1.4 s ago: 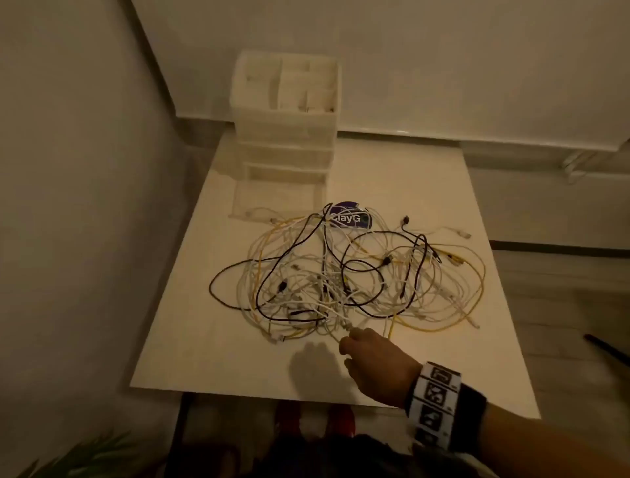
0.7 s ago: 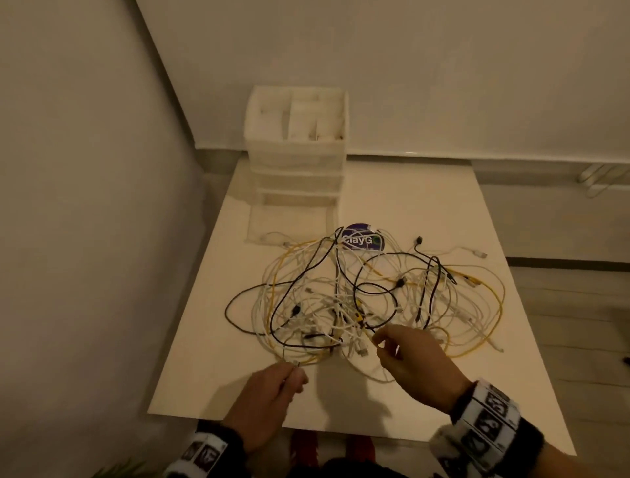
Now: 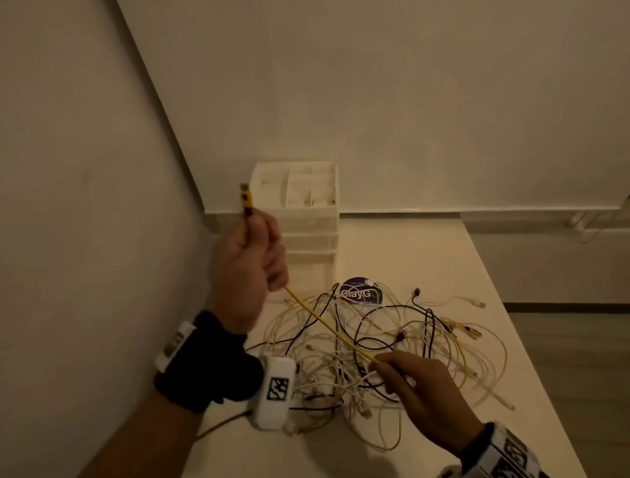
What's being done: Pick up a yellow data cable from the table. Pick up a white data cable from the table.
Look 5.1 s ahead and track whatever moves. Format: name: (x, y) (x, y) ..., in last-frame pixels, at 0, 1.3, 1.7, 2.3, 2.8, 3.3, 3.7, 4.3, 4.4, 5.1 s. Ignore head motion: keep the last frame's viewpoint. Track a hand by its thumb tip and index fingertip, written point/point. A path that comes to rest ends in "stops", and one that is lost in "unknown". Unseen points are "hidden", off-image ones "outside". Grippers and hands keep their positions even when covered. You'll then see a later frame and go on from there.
yellow cable with yellow plug: (320, 320) (358, 252) (337, 223) (381, 288) (398, 323) (357, 396) (432, 470) (476, 444) (473, 441) (388, 363)
white cable with small plug: hidden hidden hidden hidden hidden (517, 362) (517, 362) (540, 357) (541, 358) (484, 288)
left hand: (255, 212)/(273, 236) (330, 234)/(327, 212) (360, 266)/(374, 271) (354, 253)/(374, 223) (352, 292)/(364, 307) (333, 292)/(323, 320) (375, 324)/(387, 335) (433, 340)/(418, 360) (427, 337)/(413, 357) (400, 277)/(390, 296)
right hand: (379, 366)/(367, 372) (399, 294)/(397, 323) (394, 280)/(381, 301) (408, 293)/(401, 317) (429, 350)/(404, 361) unknown

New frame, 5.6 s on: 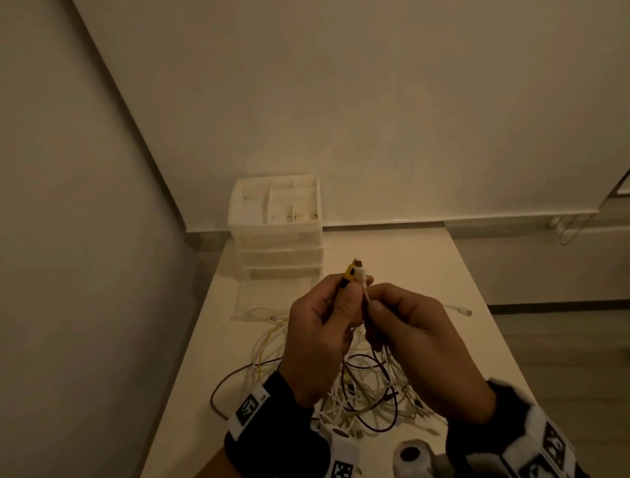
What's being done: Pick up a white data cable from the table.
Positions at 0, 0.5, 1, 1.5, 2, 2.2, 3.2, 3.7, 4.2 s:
yellow cable with yellow plug: (349, 273) (308, 313) outside (307, 340) (366, 276) (354, 244) (283, 351) hidden hidden
white cable with small plug: (367, 296) (334, 314) (376, 309) (342, 278) (277, 269) (370, 267) (353, 219) hidden hidden
left hand: (355, 286)/(374, 284) (270, 236)/(297, 253) (385, 312)/(389, 303) (300, 223)/(306, 236) (362, 283)/(373, 271) (348, 255)/(355, 262) (277, 225)/(264, 193) unknown
right hand: (366, 298)/(350, 314) (371, 343)/(354, 349) (384, 308)/(379, 333) (381, 324)/(372, 346) (373, 286)/(365, 308) (384, 267)/(365, 288) (398, 292)/(386, 299) unknown

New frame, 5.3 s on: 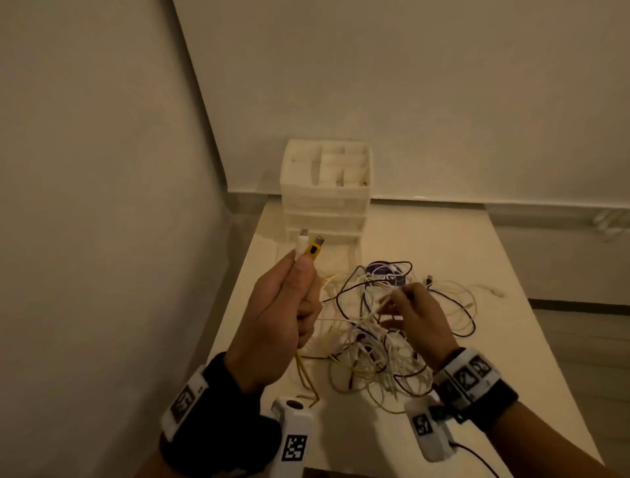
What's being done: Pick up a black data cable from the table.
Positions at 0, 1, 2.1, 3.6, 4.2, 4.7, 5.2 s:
yellow cable with yellow plug: (307, 379) (443, 233) (435, 241) (405, 159) hidden hidden hidden
white cable with small plug: (302, 242) (433, 220) (438, 232) (419, 146) hidden hidden hidden
white cable with USB-A plug: (379, 309) (423, 236) (393, 224) (443, 217) hidden hidden hidden
tangle of white and black cables: (374, 333) (409, 356) (402, 343) (396, 346) (390, 346) stops
left hand: (307, 260)/(297, 297) (449, 242)/(446, 256) (436, 247)/(439, 238) (405, 161)/(401, 175) unknown
right hand: (395, 290)/(393, 298) (425, 267)/(431, 273) (435, 258)/(431, 276) (458, 271)/(445, 293) unknown

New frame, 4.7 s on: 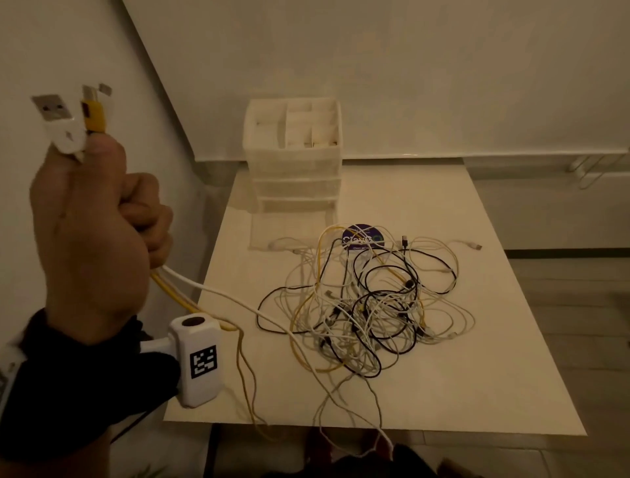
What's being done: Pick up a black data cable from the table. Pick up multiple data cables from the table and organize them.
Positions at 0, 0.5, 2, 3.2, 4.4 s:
yellow cable with yellow plug: hidden hidden (304, 321) (357, 308) (371, 273)
white cable with small plug: hidden hidden (321, 177) (363, 181) (366, 154)
white cable with USB-A plug: hidden hidden (299, 198) (346, 196) (351, 169)
yellow cable with black plug: (307, 298) (307, 298) (307, 298) (307, 298) (328, 253)
beige braided cable: (374, 396) (374, 396) (487, 113) (467, 329) (534, 279)
tangle of white and black cables: (369, 306) (369, 306) (382, 293) (436, 274) (438, 247)

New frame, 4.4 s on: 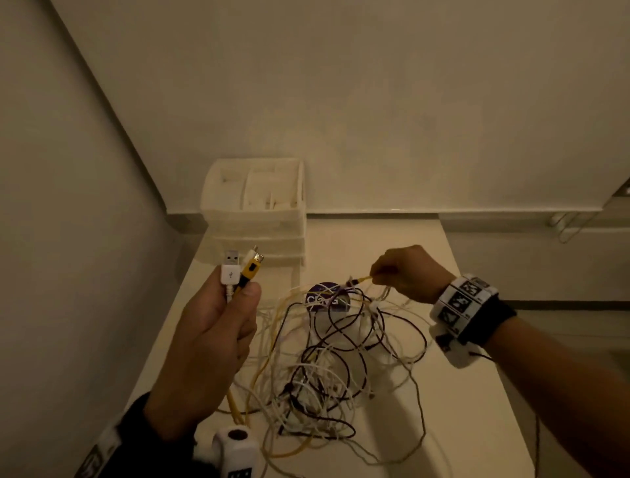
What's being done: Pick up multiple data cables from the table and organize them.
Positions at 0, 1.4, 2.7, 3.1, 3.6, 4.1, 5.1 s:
yellow cable with yellow plug: (233, 406) (148, 374) outside (188, 338) (155, 365) (187, 356) outside
white cable with small plug: (250, 256) hidden hidden hidden hidden hidden outside
white cable with USB-A plug: (230, 274) (166, 353) outside (213, 335) (185, 351) (209, 349) outside
yellow cable with black plug: (276, 320) (240, 312) (298, 284) (271, 259) (225, 311) (283, 253) (91, 443)
tangle of white and black cables: (330, 365) (243, 430) (228, 413) (264, 418) (254, 407) (255, 409) (185, 472)
left hand: (254, 290)/(246, 319) (114, 209)/(125, 270) (290, 278)/(296, 270) (207, 203)/(211, 211) (209, 236)/(210, 229) (220, 223)/(225, 242) outside
right hand: (374, 280)/(372, 277) (320, 309)/(323, 328) (298, 288)/(298, 310) (314, 306)/(314, 330) (328, 297)/(326, 317) (322, 301)/(312, 319) outside

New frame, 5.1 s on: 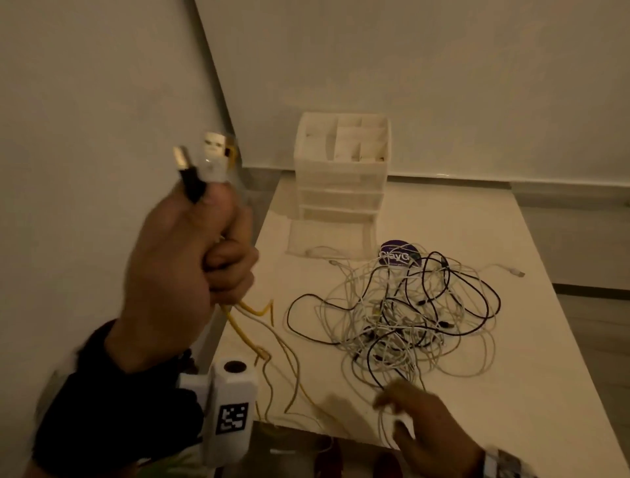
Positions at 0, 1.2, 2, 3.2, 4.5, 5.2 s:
yellow cable with yellow plug: (251, 345) (307, 390) (271, 427) (427, 346) (416, 294) (398, 359)
white cable with small plug: (268, 389) (318, 389) (275, 422) hidden hidden hidden
white cable with USB-A plug: (276, 335) (327, 382) (305, 418) (457, 206) (463, 187) (464, 166)
yellow cable with black plug: (273, 320) (318, 375) (339, 399) (437, 238) (440, 201) (433, 184)
beige braided cable: (419, 375) (419, 375) (392, 362) (468, 259) (482, 215) (475, 215)
tangle of white and black cables: (404, 313) (404, 313) (404, 313) (489, 345) (501, 295) (485, 291)
left hand: (224, 186)/(213, 235) (294, 261)/(281, 281) (280, 298)/(274, 313) (490, 226)/(469, 238) (479, 198)/(473, 200) (491, 185)/(481, 163)
right hand: (389, 424)/(363, 400) (363, 427)/(347, 392) (387, 379)/(374, 359) (472, 247)/(468, 249) (499, 210)/(484, 245) (489, 220)/(501, 248)

